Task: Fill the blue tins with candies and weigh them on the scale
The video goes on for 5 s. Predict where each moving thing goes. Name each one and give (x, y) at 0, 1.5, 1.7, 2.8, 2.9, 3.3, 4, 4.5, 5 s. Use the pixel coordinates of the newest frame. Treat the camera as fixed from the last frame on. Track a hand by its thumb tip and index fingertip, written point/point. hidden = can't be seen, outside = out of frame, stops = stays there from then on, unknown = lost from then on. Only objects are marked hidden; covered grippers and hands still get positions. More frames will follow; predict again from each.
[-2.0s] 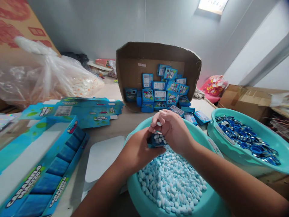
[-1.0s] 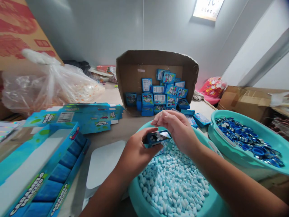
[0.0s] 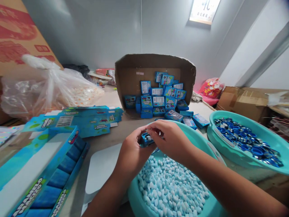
blue candy tin: (148, 139) (161, 150) (156, 146) (154, 142) (154, 143) hidden hidden hidden (91, 154)
left hand: (157, 141)/(153, 127) (160, 146)/(152, 143) (154, 138)/(148, 140) (154, 138)/(147, 139) (156, 141)/(150, 141) (144, 168)/(142, 158) (152, 141)/(146, 148) (157, 143)/(153, 149) (96, 144)/(85, 145)
right hand: (149, 132)/(146, 134) (164, 108)/(157, 119) (150, 122)/(148, 130) (181, 97)/(172, 102) (173, 103)/(164, 108) outside/(111, 192) (101, 195)/(119, 180) (108, 175)/(130, 171) (155, 168)/(150, 147)

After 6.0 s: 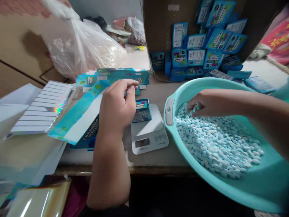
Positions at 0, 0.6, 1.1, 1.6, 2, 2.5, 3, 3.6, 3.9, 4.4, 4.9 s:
blue candy tin: (142, 111) (142, 111) (146, 108) (266, 74) (282, 73) (268, 79) (270, 79) (251, 76) (255, 74) (135, 82) (144, 105)
left hand: (133, 87)/(141, 85) (125, 89)/(134, 86) (157, 105)/(145, 104) (201, 37)/(236, 46) (212, 79)/(222, 70) (209, 77)/(220, 71) unknown
right hand: (192, 117)/(187, 115) (193, 113)/(188, 111) (190, 105)/(186, 101) (260, 64)/(263, 49) (242, 83)/(260, 57) (237, 88)/(256, 73) (252, 70)/(257, 61) (271, 47)/(239, 62) (268, 47)/(228, 62) (187, 128)/(181, 113) (188, 132)/(181, 124)

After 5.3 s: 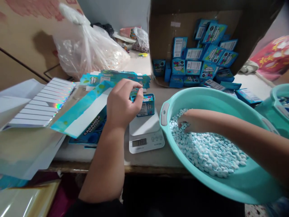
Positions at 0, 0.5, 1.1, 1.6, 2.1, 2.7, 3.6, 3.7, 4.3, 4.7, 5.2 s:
blue candy tin: (145, 105) (145, 105) (214, 68) (257, 71) (258, 73) (260, 81) (255, 83) (258, 81) (245, 76) (231, 71) (225, 79)
left hand: (141, 90)/(144, 89) (148, 99)/(145, 86) (206, 72)/(187, 61) (194, 63)/(220, 73) (204, 91)/(214, 87) (204, 88)/(218, 85) (206, 89)/(223, 85) (205, 89)/(221, 85) (195, 83)/(215, 90) (242, 78)/(224, 72) (232, 92)/(225, 88)
right hand: (186, 131)/(179, 128) (188, 129)/(181, 128) (234, 62)/(204, 65) (250, 65)/(256, 52) (249, 71)/(268, 48) (229, 95)/(248, 58) (243, 79)/(269, 41) (240, 81)/(262, 45) (264, 54)/(247, 65) (258, 50)/(225, 70) (246, 58)/(225, 73)

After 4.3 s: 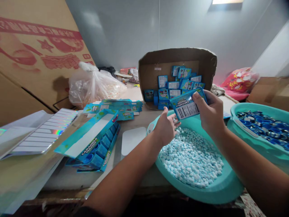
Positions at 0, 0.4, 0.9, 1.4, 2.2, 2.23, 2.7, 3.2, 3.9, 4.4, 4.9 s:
blue candy tin: (187, 105) (182, 102) (184, 105) (177, 103) (131, 121) (133, 122) (134, 131) stops
left hand: (169, 108)/(184, 112) (186, 106)/(182, 102) (188, 113)/(187, 110) (179, 107)/(175, 103) (126, 112)/(127, 111) (128, 114)/(129, 113) (130, 123)/(131, 122) (87, 146)/(85, 148) (92, 146)/(88, 140) (141, 128)/(130, 113) (116, 102)/(128, 109)
right hand: (193, 94)/(192, 98) (194, 90)/(186, 99) (194, 92)/(188, 100) (183, 100)/(175, 104) (169, 159)/(160, 144) (169, 158)/(160, 144) (171, 150)/(167, 148) (169, 149)/(166, 149) (170, 147)/(169, 145) (170, 142)/(169, 141) (170, 137)/(169, 138)

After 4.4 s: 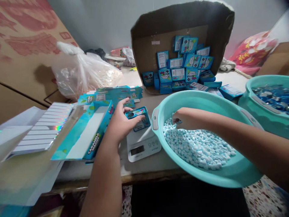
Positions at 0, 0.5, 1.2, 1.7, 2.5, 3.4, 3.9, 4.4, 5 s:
blue candy tin: (139, 119) (137, 119) (137, 119) (137, 119) (137, 119) (140, 116) (167, 83) (185, 83) (187, 78)
left hand: (144, 115)/(129, 99) (109, 86)/(127, 94) (120, 89)/(130, 95) (116, 88)/(130, 94) (118, 89)/(130, 94) (145, 107)/(141, 113) (137, 72)/(157, 77) (170, 90)/(177, 81) (176, 94)/(177, 82)
right hand: (177, 127)/(176, 126) (177, 121)/(176, 122) (180, 136)/(176, 134) (174, 118)/(172, 119) (176, 142)/(167, 127) (181, 116)/(177, 114) (170, 89)/(167, 76) (182, 93)/(181, 74) (187, 87)/(183, 57)

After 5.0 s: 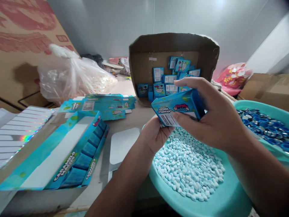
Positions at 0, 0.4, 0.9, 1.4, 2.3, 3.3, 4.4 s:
blue candy tin: (177, 108) (182, 104) (182, 102) (151, 96) (115, 136) (115, 136) (78, 107)
left hand: (168, 113)/(170, 101) (169, 116)/(173, 106) (165, 99)/(175, 100) (143, 95)/(133, 89) (108, 118)/(108, 109) (139, 135)/(134, 118) (85, 102)/(82, 95)
right hand: (178, 114)/(174, 85) (182, 105)/(184, 83) (182, 100)/(184, 86) (172, 93)/(167, 109) (171, 160)/(167, 157) (173, 144)/(169, 147) unknown

